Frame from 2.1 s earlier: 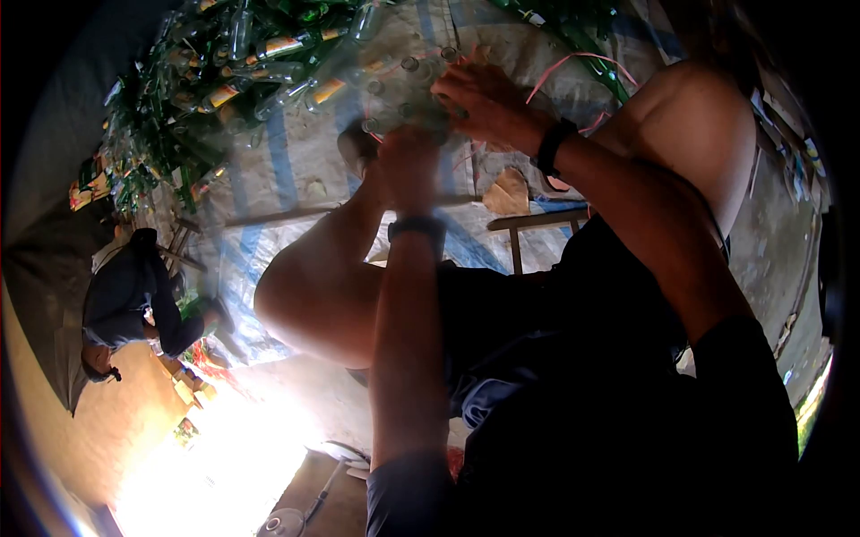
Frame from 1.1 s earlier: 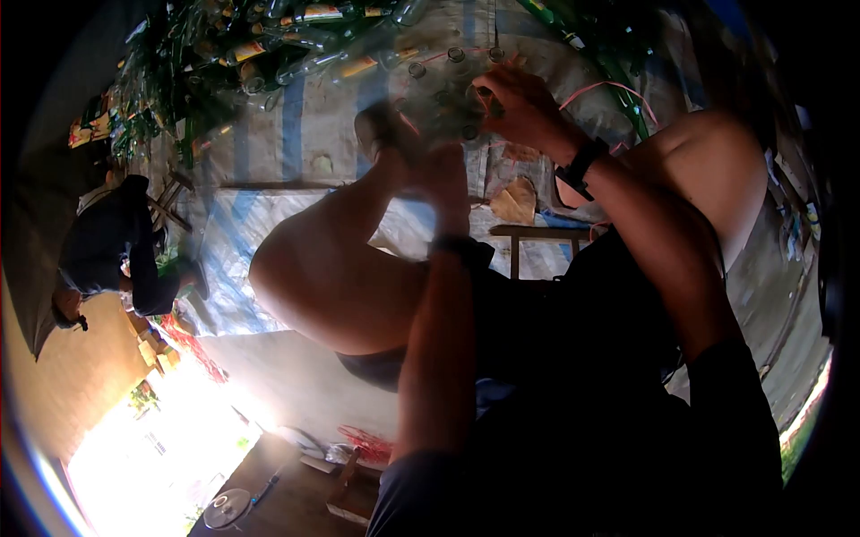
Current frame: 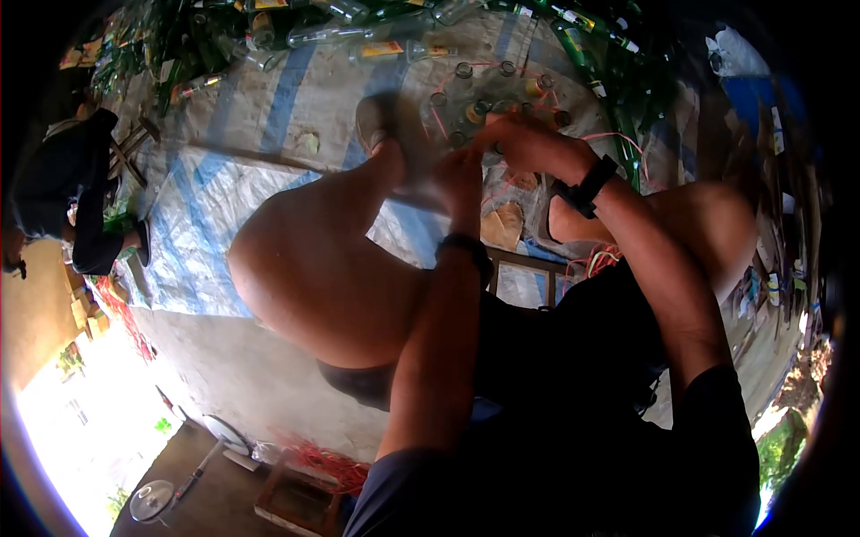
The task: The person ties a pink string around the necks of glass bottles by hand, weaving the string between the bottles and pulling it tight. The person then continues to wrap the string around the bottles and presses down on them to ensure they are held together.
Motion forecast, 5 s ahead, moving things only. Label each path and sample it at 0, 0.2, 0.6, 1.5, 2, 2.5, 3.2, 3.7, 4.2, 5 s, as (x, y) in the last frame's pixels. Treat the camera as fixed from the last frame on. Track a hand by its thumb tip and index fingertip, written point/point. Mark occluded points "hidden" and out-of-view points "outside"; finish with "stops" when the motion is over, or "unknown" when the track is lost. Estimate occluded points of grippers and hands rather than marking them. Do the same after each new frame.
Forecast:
pink string: (481, 150) (481, 149) (477, 145) (492, 129) (489, 126) (484, 125) (493, 158) (500, 161) (491, 197) (486, 195)
left hand: (478, 145)/(472, 147) (478, 148)/(472, 149) (474, 145)/(467, 148) (480, 137)/(478, 146) (479, 137)/(479, 145) (475, 140)/(482, 144) (475, 141)/(483, 143) (477, 142)/(482, 143) (465, 146)/(462, 153) (456, 147)/(452, 154)
right hand: (514, 147)/(482, 147) (512, 143)/(479, 148) (508, 141)/(476, 144) (510, 103)/(509, 98) (496, 87)/(500, 84) (487, 80)/(490, 81) (482, 80)/(486, 79) (483, 81)/(475, 80) (485, 110)/(482, 94) (489, 113)/(489, 102)

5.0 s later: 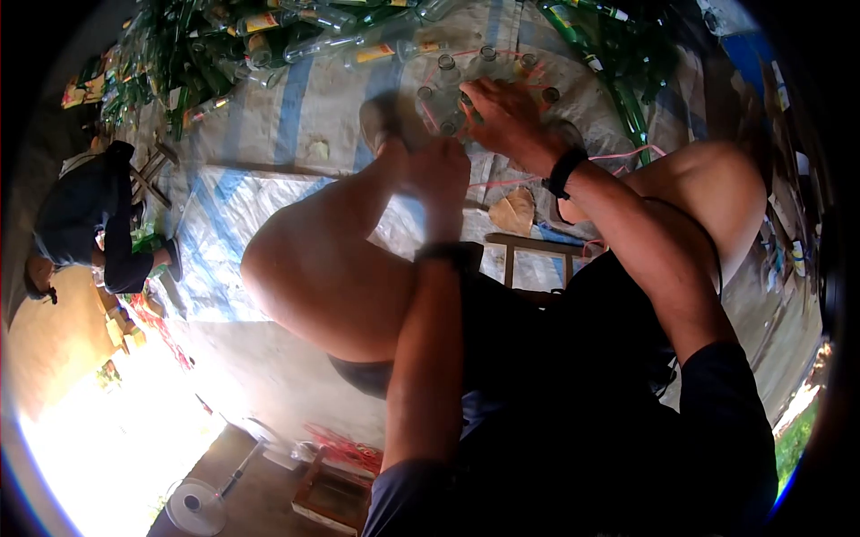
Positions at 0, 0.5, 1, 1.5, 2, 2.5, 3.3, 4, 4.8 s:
pink string: (484, 183) (472, 152) (471, 152) (489, 176) (477, 168) (496, 160) (507, 156) (483, 156) (488, 147)
left hand: (449, 139)/(446, 147) (448, 110)/(444, 116) (431, 129)/(436, 119) (431, 129)/(429, 124) (435, 130)/(431, 125) (432, 151)/(439, 143) (497, 162)/(497, 155) (483, 152)/(481, 154) (484, 148)/(481, 156)
right hand: (473, 102)/(472, 91) (479, 105)/(474, 93) (477, 106)/(473, 92) (479, 108)/(474, 90) (487, 126)/(495, 124) (519, 131)/(520, 122) (532, 107)/(518, 97) (519, 162)/(483, 154) (511, 140)/(485, 132)

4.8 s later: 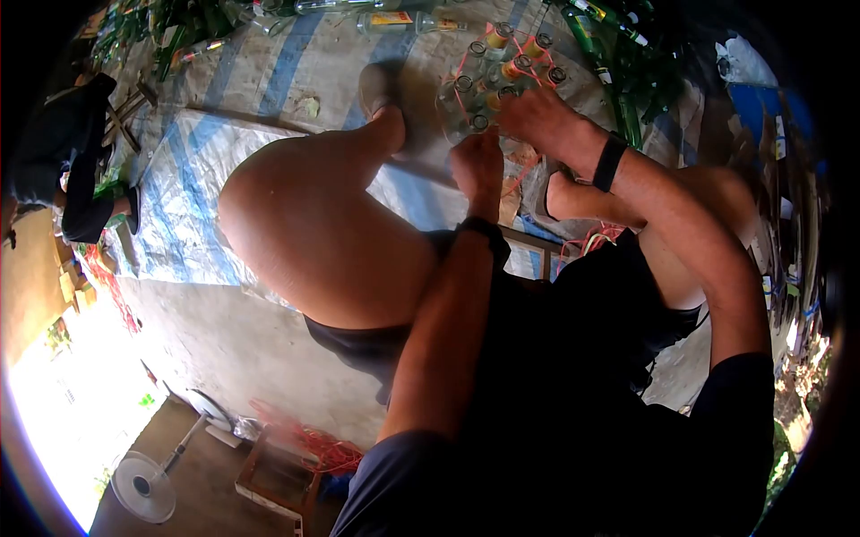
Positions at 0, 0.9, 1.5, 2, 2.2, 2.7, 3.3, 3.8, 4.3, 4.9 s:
pink string: (499, 128) (508, 122) (506, 118) (504, 117) (504, 116) (503, 114) (501, 120) (495, 132) (489, 130) (497, 154)
left hand: (494, 127)/(487, 136) (495, 130)/(494, 137) (494, 130)/(498, 132) (493, 130)/(499, 132) (494, 129)/(500, 132) (496, 129)/(500, 131) (492, 134)/(495, 132) (487, 133)/(488, 133) (477, 133)/(477, 140) (486, 113)/(478, 117)
right hand: (525, 124)/(501, 111) (528, 97)/(527, 89) (526, 93)/(514, 76) (520, 95)/(511, 73) (515, 80)/(511, 72) (508, 74)/(508, 72) (508, 80)/(509, 77) (508, 127)/(519, 92) (513, 123)/(523, 95) (515, 106)/(522, 104)

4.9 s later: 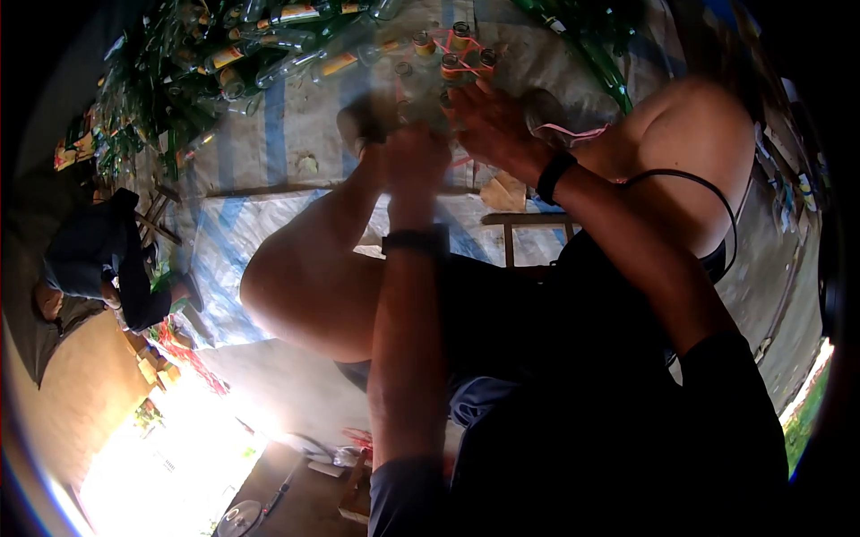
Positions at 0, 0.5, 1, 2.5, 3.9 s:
pink string: (460, 160) (461, 157) (458, 160) (482, 140) (460, 139)
left hand: (432, 127)/(429, 132) (422, 124)/(421, 129) (411, 129)/(416, 127) (477, 136)/(473, 140) (461, 138)/(458, 140)
right hand: (455, 108)/(461, 104) (465, 126)/(454, 106) (472, 132)/(467, 111) (503, 97)/(487, 87) (486, 123)/(460, 132)

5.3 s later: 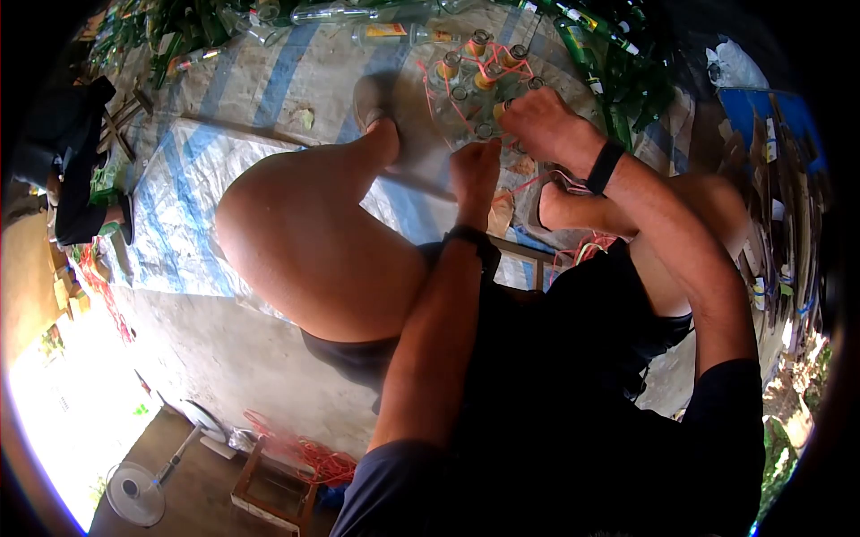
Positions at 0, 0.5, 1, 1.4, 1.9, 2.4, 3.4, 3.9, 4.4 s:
pink string: (501, 138) (507, 138) (513, 130) (512, 125) (509, 126) (504, 130) (491, 144) (483, 204) (492, 179)
left hand: (497, 140)/(492, 149) (498, 141)/(498, 144) (502, 142)/(503, 143) (502, 141)/(500, 142) (499, 141)/(501, 142) (499, 143)/(499, 144) (480, 146)/(476, 152) (478, 142)/(469, 145) (495, 125)/(487, 128)
right hand: (527, 130)/(517, 125) (538, 128)/(531, 118) (537, 100)/(536, 93) (522, 86)/(530, 88) (513, 84)/(520, 86) (510, 88)/(510, 84) (515, 136)/(520, 104) (518, 135)/(517, 110) (524, 138)/(523, 107)

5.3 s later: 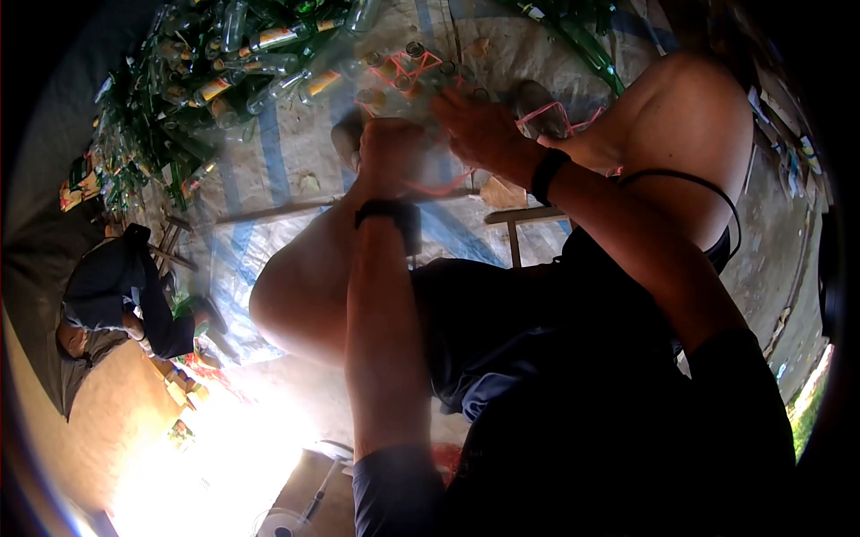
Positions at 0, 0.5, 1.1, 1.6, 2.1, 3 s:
bundle of clear glass bottles: (417, 94) (419, 94) (416, 99) (413, 100) (411, 117) (412, 113)
pink string: (437, 189) (437, 191) (470, 203) (469, 201) (483, 181) (490, 202)
left hand: (416, 131)/(417, 132) (416, 133)/(414, 135) (417, 142)/(407, 144) (414, 138)/(416, 144) (447, 145)/(448, 143) (452, 150)/(454, 146)
right hand: (448, 132)/(440, 105) (452, 126)/(437, 102) (468, 145)/(451, 107) (468, 144)/(463, 126) (486, 102)/(458, 93) (458, 135)/(452, 133)

